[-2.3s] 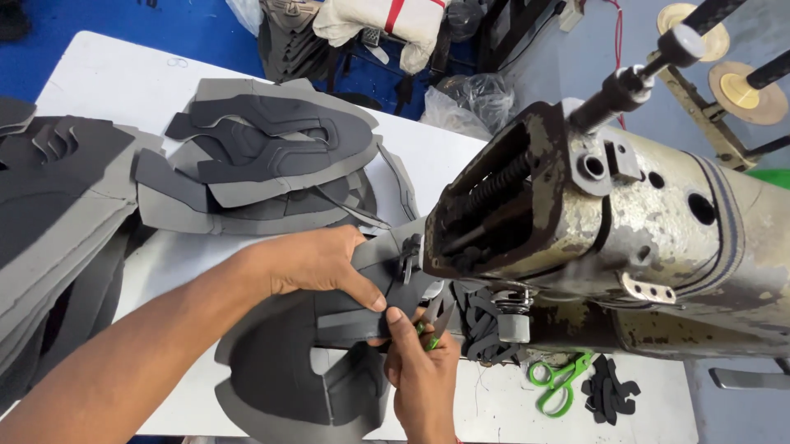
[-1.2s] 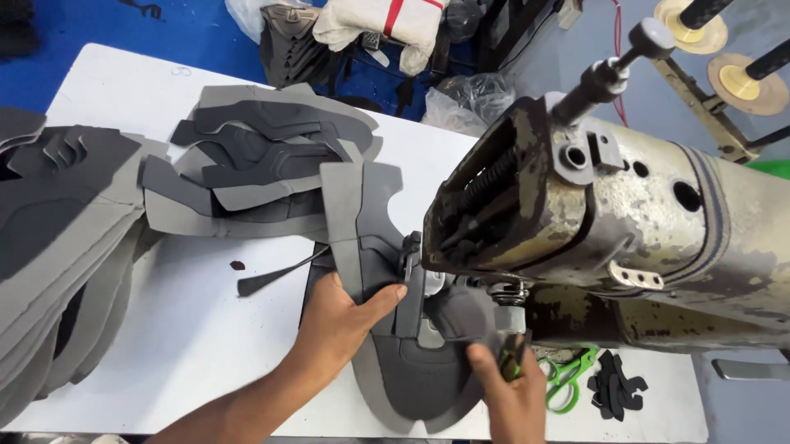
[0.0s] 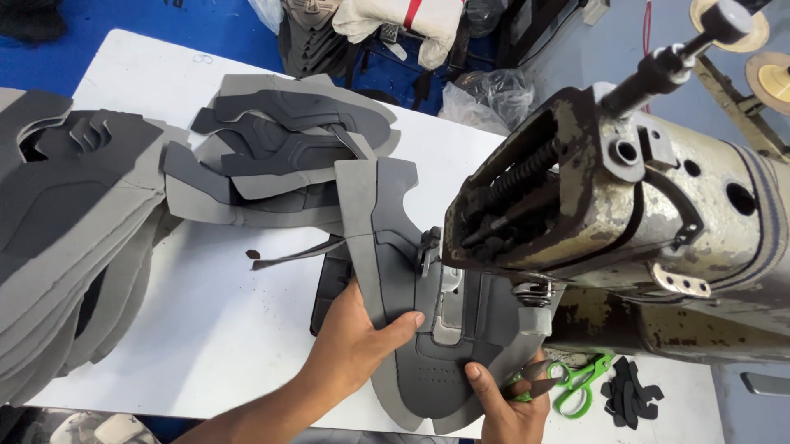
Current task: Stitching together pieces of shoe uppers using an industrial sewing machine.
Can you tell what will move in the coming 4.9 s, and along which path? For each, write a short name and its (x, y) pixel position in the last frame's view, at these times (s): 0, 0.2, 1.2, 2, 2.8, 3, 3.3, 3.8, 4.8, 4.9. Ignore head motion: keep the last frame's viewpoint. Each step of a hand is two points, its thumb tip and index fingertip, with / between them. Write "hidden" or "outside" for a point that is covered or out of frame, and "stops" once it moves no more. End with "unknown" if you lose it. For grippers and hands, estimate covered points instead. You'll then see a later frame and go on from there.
green-handled thread snips: (531, 388) (526, 385) (508, 364) hidden (308, 289) (331, 312) (354, 378) (488, 328) (485, 316) (485, 318)
grey and black shoe upper: (426, 302) (424, 301) (419, 245) (429, 273) (383, 271) (381, 268) (388, 263) (390, 285) stops
grey and black shoe upper: (290, 154) (290, 154) (290, 154) (288, 177) (242, 213) (230, 203) (256, 177) (287, 174) stops
left hand: (417, 318)/(406, 283) (417, 318)/(405, 287) (411, 275)/(407, 227) (347, 220)/(338, 196) (304, 282)/(285, 258) (291, 264)/(267, 249) (227, 191)/(229, 152) (392, 303)/(395, 258) (389, 292)/(401, 249) (390, 291)/(402, 247)
right hand: (469, 365)/(509, 326) (468, 365)/(506, 326) (495, 346)/(475, 350) (417, 370)/(415, 360) (316, 285)/(309, 306) (327, 279)/(315, 296) (323, 369)/(338, 336) (455, 309)/(465, 286) (451, 301)/(460, 280) (452, 303)/(459, 285)

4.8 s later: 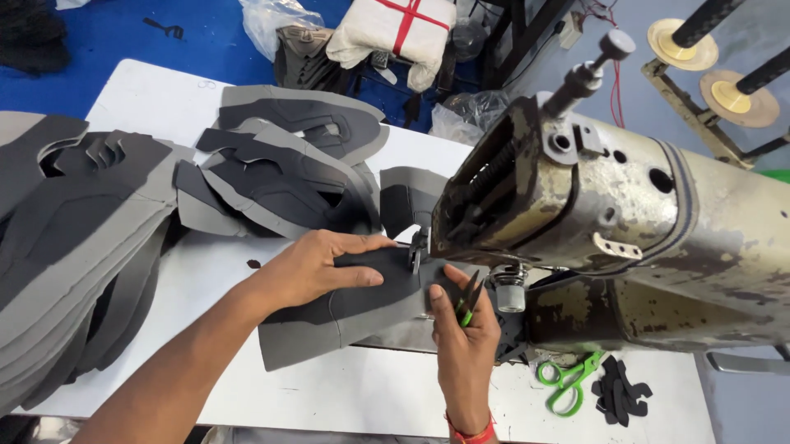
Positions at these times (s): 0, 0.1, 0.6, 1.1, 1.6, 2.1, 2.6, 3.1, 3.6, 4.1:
green-handled thread snips: (468, 303) (468, 306) (487, 363) (492, 357) (497, 317) (456, 329) (482, 302) (479, 286) (485, 316) (457, 385)
grey and black shoe upper: (383, 277) (384, 277) (414, 285) (417, 281) (419, 260) (414, 259) (412, 257) (405, 244) (404, 236) (415, 209)
left hand: (379, 283)/(390, 246) (380, 281)/(391, 244) (402, 331)/(399, 277) (399, 325)/(397, 277) (407, 283)/(402, 241) (408, 248)/(434, 230) (397, 302)/(395, 253) (392, 265)/(401, 222) (398, 236)/(422, 211) (402, 224)/(383, 213)
right hand: (436, 291)/(444, 273) (437, 292)/(444, 277) (450, 355)/(475, 316) (458, 344)/(477, 311) (464, 305)/(478, 281) (427, 319)/(437, 288) (455, 290)/(456, 281) (447, 287)/(443, 275) (463, 290)/(457, 284) (442, 372)/(435, 371)

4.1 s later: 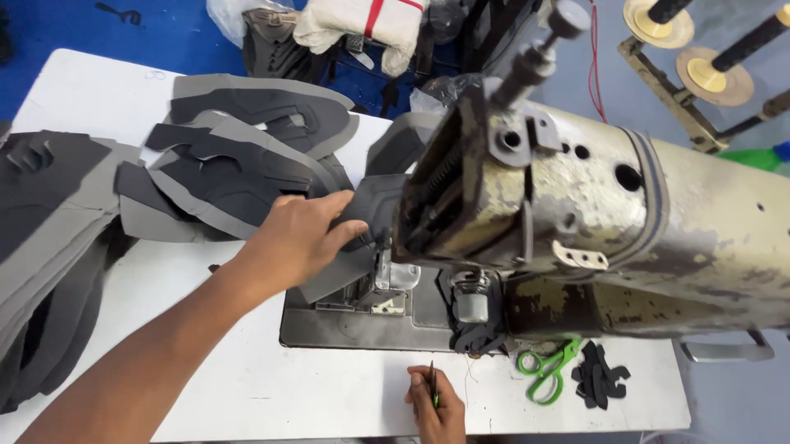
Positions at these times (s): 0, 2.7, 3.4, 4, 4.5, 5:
green-handled thread snips: (433, 387) (522, 436) (421, 435) (401, 439) (489, 425) outside
grey and black shoe upper: (35, 216) (396, 367) (352, 387) (345, 392) (346, 391) (378, 379)
left hand: (360, 229)/(341, 215) outside/(344, 443) outside outside outside/(329, 434) outside/(330, 424)
right hand: (417, 375)/(410, 374) (501, 437)/(504, 411) (377, 437)/(393, 391) outside/(371, 398) (456, 413)/(464, 399) (432, 440)/(441, 419)

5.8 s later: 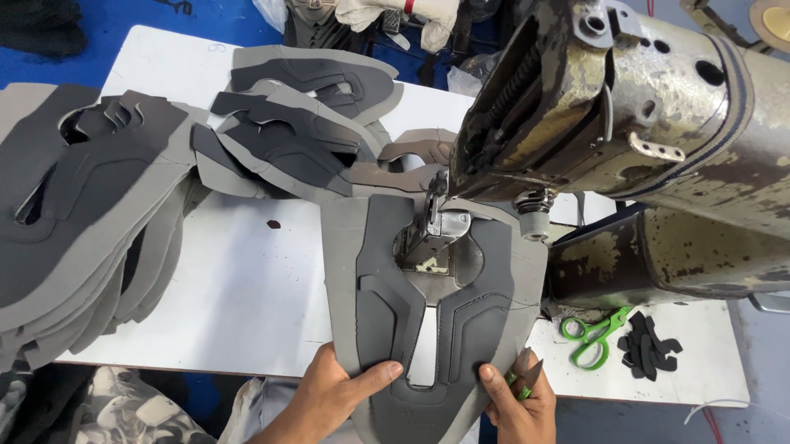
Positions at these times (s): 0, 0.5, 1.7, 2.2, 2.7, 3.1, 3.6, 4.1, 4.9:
green-handled thread snips: (522, 377) (555, 366) (496, 356) (497, 355) (458, 303) (442, 257) (446, 246) (464, 242) (521, 271)
grey and black shoe upper: (428, 321) (406, 324) (434, 330) (439, 313) (377, 284) (367, 245) (372, 236) (374, 254) (419, 244)
left hand: (395, 368)/(391, 353) (395, 374)/(392, 349) (404, 397)/(404, 372) (432, 321)/(426, 305) (419, 254)/(417, 254) (411, 208)/(410, 211) (414, 202)/(417, 204) (409, 219)/(409, 205) (416, 213)/(415, 202)
right hand: (486, 365)/(493, 350) (511, 348)/(524, 330) (439, 351)/(452, 333) (447, 336)/(458, 328) (417, 295)/(420, 303) (404, 244)/(401, 258) (412, 230)/(417, 255) (431, 233)/(429, 244) (491, 241)/(492, 244)

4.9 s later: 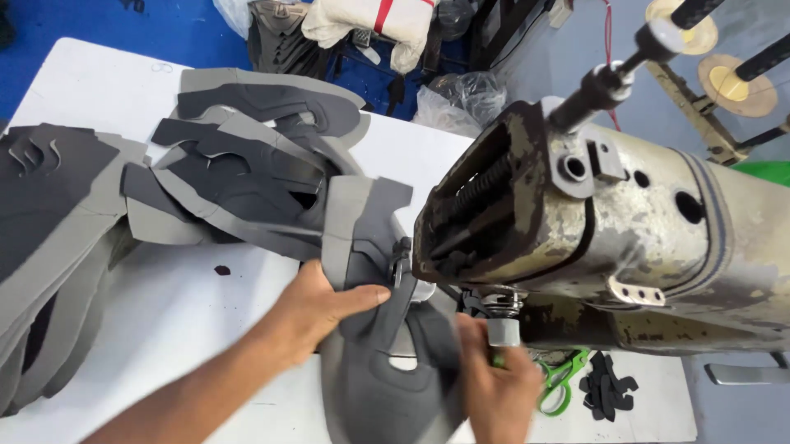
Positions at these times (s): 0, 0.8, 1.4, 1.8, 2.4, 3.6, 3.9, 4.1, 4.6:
green-handled thread snips: (496, 358) (517, 399) (507, 408) (504, 410) (509, 375) hidden hidden hidden hidden
grey and black shoe upper: (333, 222) (333, 222) (333, 222) (333, 222) (333, 222) (301, 193) (269, 215) (243, 233) (226, 243)
grey and black shoe upper: (389, 321) (408, 328) (407, 330) (404, 328) (402, 299) (396, 323) (396, 323) (396, 323) (368, 329)
left hand: (386, 297)/(386, 277) (398, 323)/(398, 306) (395, 339)/(397, 318) (392, 339)/(391, 324) (396, 306)/(394, 284) (326, 232)/(320, 203) (309, 269)/(292, 236) (296, 292)/(275, 262) (272, 298)/(257, 286)
right hand: (466, 322)/(467, 321) (457, 386)/(493, 346) (451, 390)/(481, 354) (448, 389)/(482, 351) (454, 355)/(478, 325) unknown

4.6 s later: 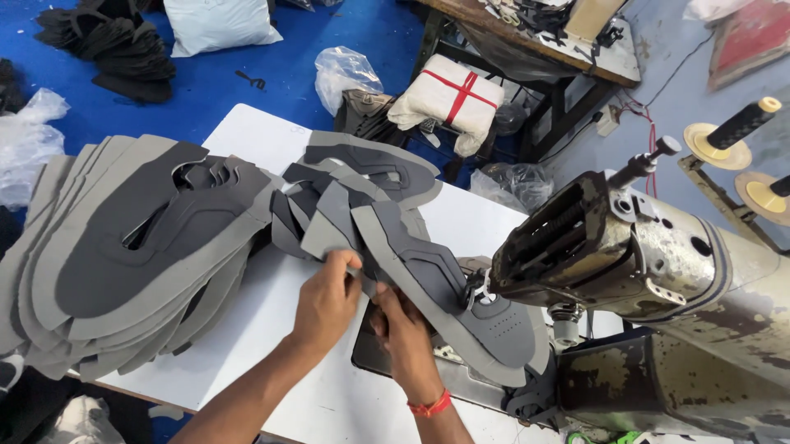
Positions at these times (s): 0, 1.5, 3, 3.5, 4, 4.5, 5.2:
green-handled thread snips: hidden (496, 335) (526, 342) (500, 342) (509, 336) (526, 309) (525, 341)
grey and black shoe upper: (339, 222) (398, 164) stops
grey and black shoe upper: (444, 290) (452, 278) (465, 279) (464, 268) (471, 268) (469, 262) (482, 242)
left hand: (356, 275)/(350, 261) (441, 281)/(445, 259) (449, 304)/(443, 270) (453, 272)/(470, 250) (454, 313)/(447, 261) (453, 288)/(455, 238) (458, 255)/(480, 236)
right hand: (383, 286)/(375, 302) (470, 320)/(474, 310) (498, 330)/(516, 307) (474, 332)/(483, 306) (486, 322)/(487, 307) (504, 293)/(499, 307) (513, 321)/(502, 313)

